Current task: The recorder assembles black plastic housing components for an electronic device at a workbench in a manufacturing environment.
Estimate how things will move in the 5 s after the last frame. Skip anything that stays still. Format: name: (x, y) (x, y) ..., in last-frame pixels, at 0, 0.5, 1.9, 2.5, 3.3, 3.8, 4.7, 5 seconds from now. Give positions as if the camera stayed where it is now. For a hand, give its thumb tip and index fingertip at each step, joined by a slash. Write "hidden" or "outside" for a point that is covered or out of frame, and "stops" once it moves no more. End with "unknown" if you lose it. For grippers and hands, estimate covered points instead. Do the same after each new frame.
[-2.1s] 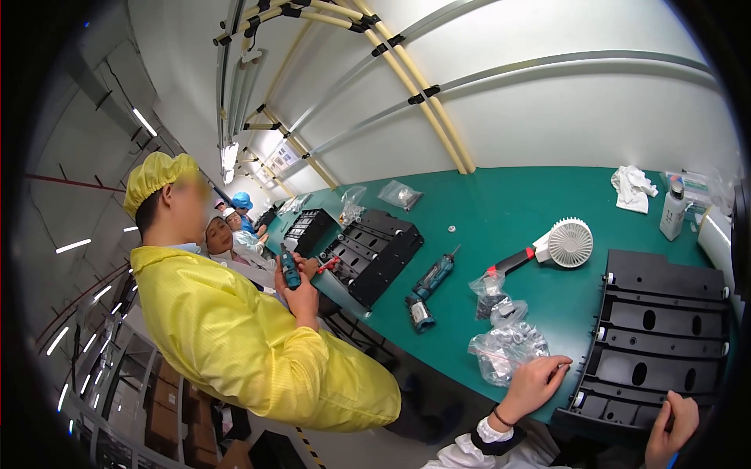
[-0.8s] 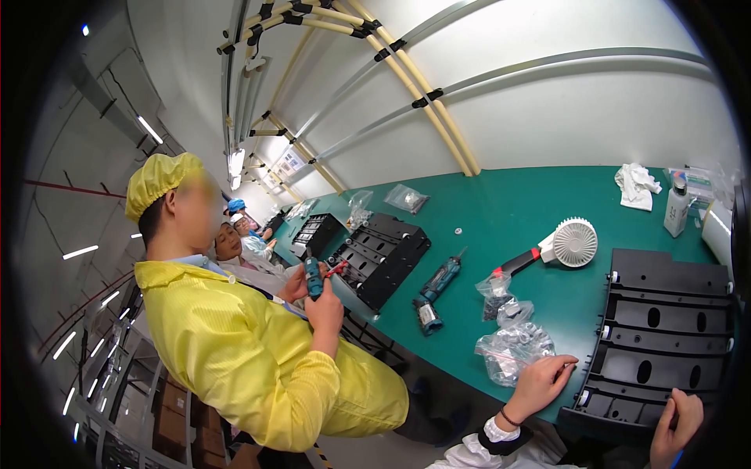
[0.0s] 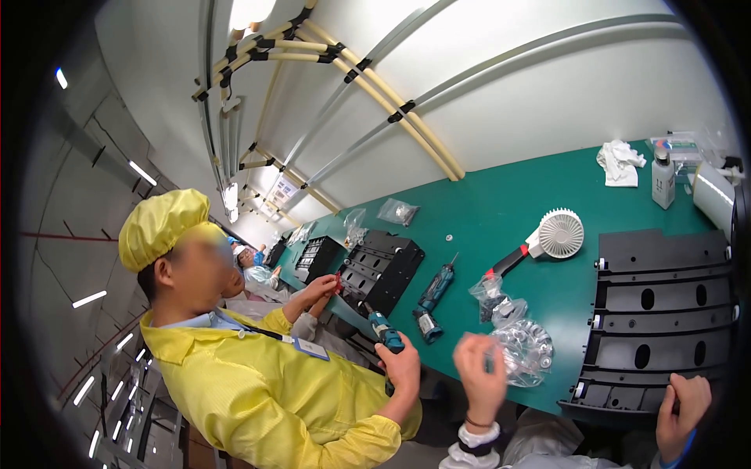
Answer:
teal electric screwdriver: (435, 291) (431, 290) (472, 257) stops
left hand: (503, 349)/(498, 339) (450, 322)/(442, 309) (550, 376)/(562, 368) (570, 372)/(574, 365) (573, 370)/(577, 365) (572, 371)/(576, 364) (571, 372)/(574, 366) (549, 366)/(529, 334)
right hand: (676, 396)/(680, 383) (657, 410)/(663, 393) (669, 396)/(672, 386) (670, 391)/(674, 381) (680, 400)/(683, 388) stops

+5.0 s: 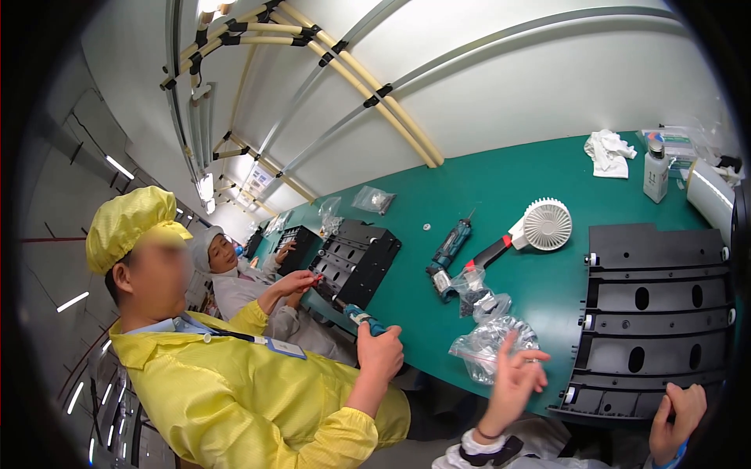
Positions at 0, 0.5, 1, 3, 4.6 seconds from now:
left hand: (535, 366)/(513, 331) (403, 302)/(370, 319) (435, 315)/(404, 301) (537, 367)/(543, 361) (536, 369)/(543, 362)
right hand: (670, 402)/(673, 390) (670, 395)/(674, 382) (667, 397)/(671, 385) (658, 416)/(665, 399) (655, 414)/(663, 399)

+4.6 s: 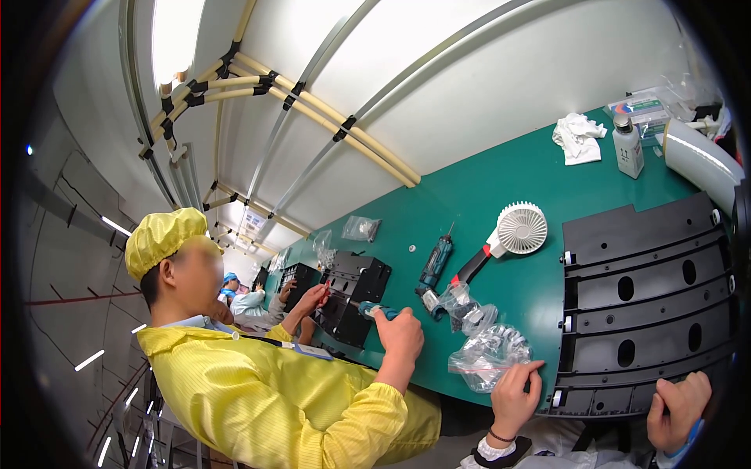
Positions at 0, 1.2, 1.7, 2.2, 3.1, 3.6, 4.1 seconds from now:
right hand: (660, 400)/(665, 385) (660, 400)/(665, 383) (661, 400)/(665, 384) (659, 399)/(664, 383) (659, 384)/(661, 374) stops

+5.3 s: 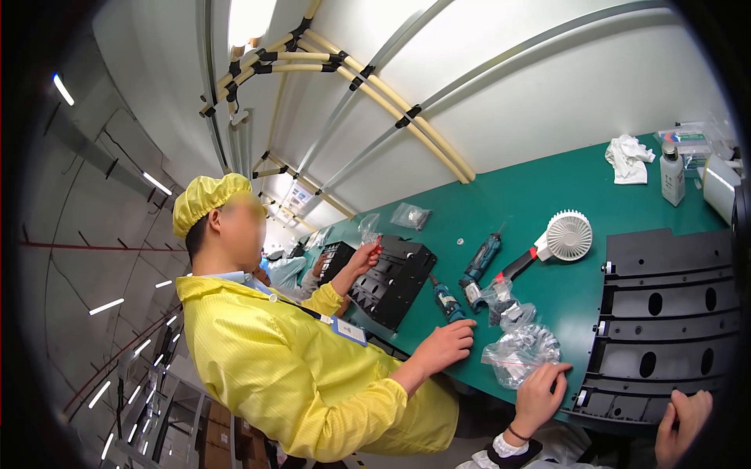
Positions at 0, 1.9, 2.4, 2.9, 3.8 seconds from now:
right hand: (674, 396)/(676, 387) (672, 400)/(676, 390) (672, 401)/(675, 391) (673, 401)/(677, 390) (670, 420)/(676, 404)

